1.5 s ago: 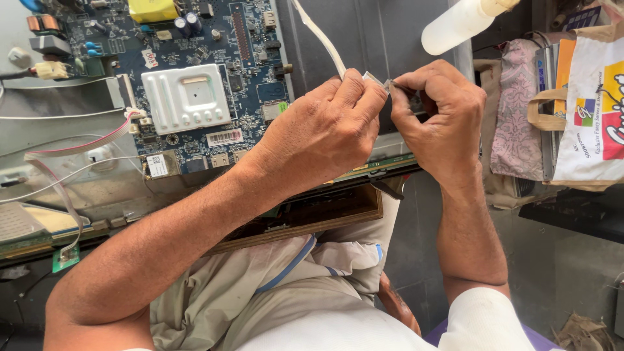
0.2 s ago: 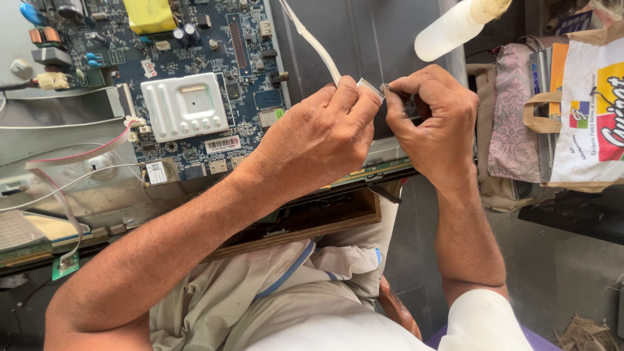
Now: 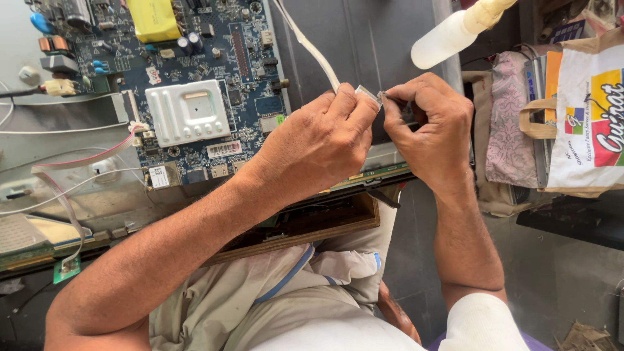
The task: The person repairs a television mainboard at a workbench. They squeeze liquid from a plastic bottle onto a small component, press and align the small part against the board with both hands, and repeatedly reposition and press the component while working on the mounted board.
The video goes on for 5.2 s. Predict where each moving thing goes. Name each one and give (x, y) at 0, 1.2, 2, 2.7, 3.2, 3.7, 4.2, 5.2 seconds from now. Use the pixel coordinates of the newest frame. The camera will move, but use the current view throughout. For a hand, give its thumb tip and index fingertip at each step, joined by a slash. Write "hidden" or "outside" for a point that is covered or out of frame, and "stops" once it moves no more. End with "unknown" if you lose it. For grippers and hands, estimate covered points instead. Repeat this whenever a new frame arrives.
left hand: (350, 130)/(350, 114) (350, 130)/(364, 110) (351, 128)/(358, 104) (350, 127)/(354, 109) stops

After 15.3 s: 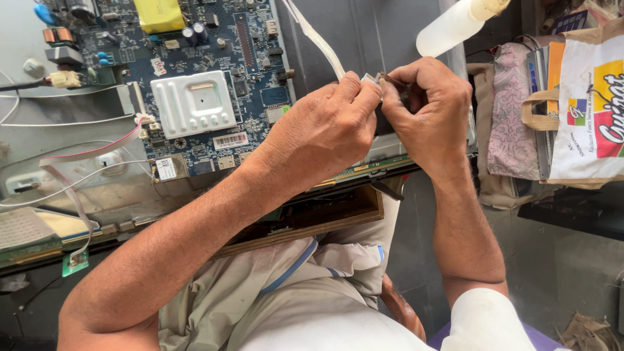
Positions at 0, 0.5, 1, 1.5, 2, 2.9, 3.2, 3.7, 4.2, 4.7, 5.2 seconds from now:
metal razor blade: (386, 79) (386, 78) (385, 78) (387, 76) (386, 76) (384, 75) (385, 73) (385, 75) (403, 70) (434, 92) (432, 87)
right hand: (384, 81)/(391, 81) (385, 80)/(391, 81) (384, 81)/(390, 81) (384, 80)/(390, 80) (383, 79)/(390, 80) (381, 80)/(388, 79) (383, 79)/(389, 78) (384, 79)/(389, 79) (397, 73)/(402, 73) (428, 94)/(442, 85) (427, 102)/(428, 75)

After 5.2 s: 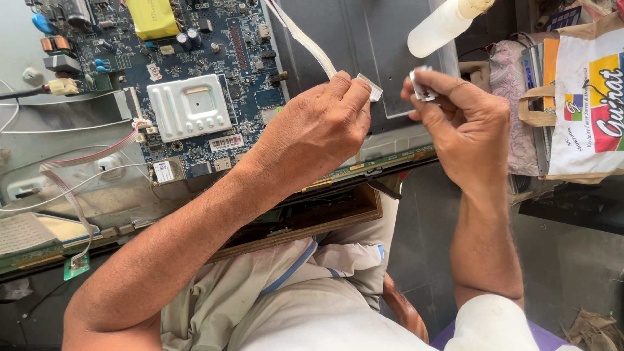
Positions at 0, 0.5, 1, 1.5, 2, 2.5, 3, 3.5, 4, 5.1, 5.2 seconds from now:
metal razor blade: (422, 85) (410, 83) (395, 82) (392, 79) (387, 80) (385, 82) (384, 83) (384, 82) (386, 81) (382, 81) (378, 80)
right hand: (418, 99)/(418, 73) (395, 90)/(409, 74) (393, 85)/(393, 80) (386, 82)/(385, 79) (383, 81)/(382, 78) stops

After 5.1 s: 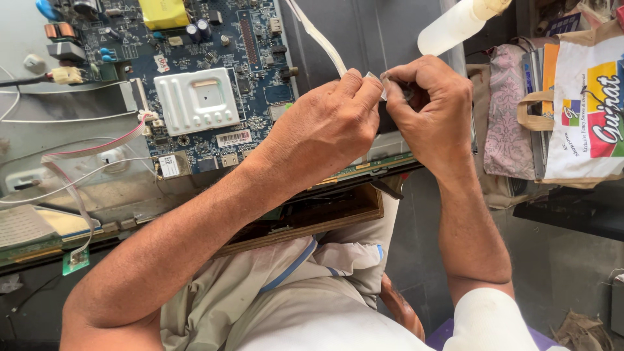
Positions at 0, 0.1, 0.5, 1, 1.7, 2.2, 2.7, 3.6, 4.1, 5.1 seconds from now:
white ribbon cable with connector: (337, 60) (337, 61) (336, 59) (335, 53) (340, 53) (347, 51) stops
metal razor blade: (392, 80) (389, 79) (418, 78) (421, 88) stops
plastic squeeze bottle with nozzle: (457, 25) (457, 25) (457, 25) (457, 25) (472, 32) (450, 46) (449, 46) (447, 41) (451, 51) (451, 49)
left hand: (350, 115)/(357, 98) (351, 114)/(359, 95) (350, 115)/(355, 100) (350, 111)/(365, 88) stops
right hand: (391, 81)/(390, 77) (390, 81)/(389, 77) (409, 80)/(417, 62) (461, 54)/(488, 44) (451, 50)/(472, 13) (461, 63)/(443, 41) (460, 61)/(441, 45) (468, 57)/(443, 42) (475, 59)/(446, 51) (480, 60)/(448, 52)

